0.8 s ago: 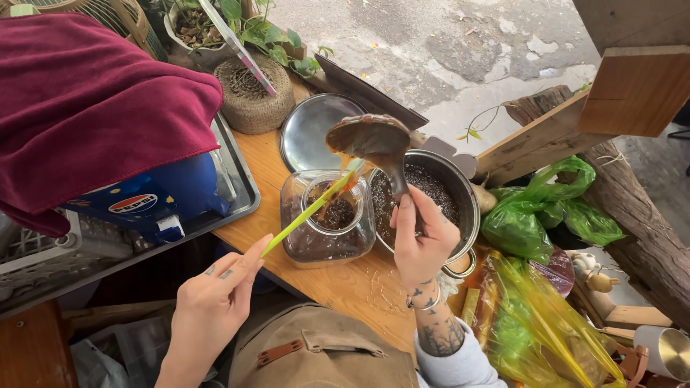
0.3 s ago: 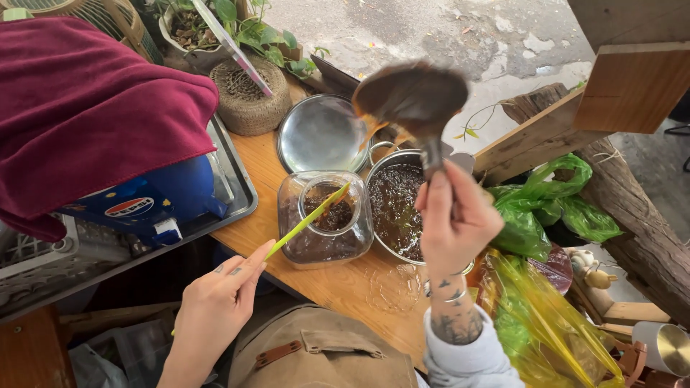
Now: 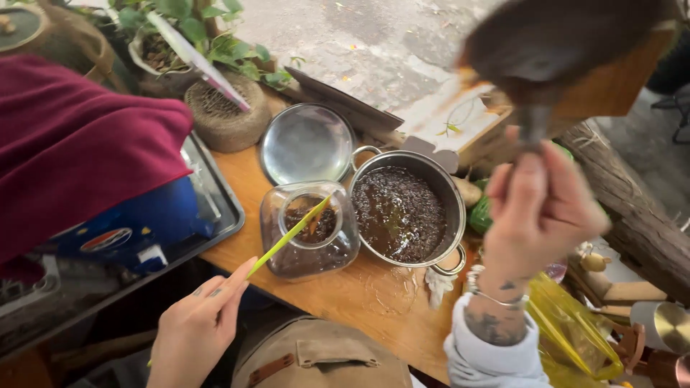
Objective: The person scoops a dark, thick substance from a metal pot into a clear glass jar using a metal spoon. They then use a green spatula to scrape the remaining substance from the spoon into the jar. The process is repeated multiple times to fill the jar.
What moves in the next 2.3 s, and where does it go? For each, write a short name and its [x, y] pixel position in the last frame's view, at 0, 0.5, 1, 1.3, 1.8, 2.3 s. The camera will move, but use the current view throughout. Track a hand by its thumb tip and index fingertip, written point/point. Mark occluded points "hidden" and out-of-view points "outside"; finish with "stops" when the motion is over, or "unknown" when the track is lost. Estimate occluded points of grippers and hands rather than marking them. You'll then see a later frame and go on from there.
metal ladle: [550, 70] [435, 201] [425, 194] [404, 204] [400, 214] [406, 222]
green spatula: [287, 238] [284, 236] [297, 224] [298, 223] [293, 227] [284, 227]
left hand: [235, 287]/[252, 257] [224, 279]/[247, 247] [252, 262]/[268, 239] [252, 260]/[269, 239] [244, 267]/[260, 245] [236, 279]/[251, 246]
right hand: [532, 152]/[519, 138] [457, 240]/[455, 231] [447, 218]/[440, 204] [437, 238]/[424, 211] [429, 236]/[430, 242] [426, 227]/[431, 235]

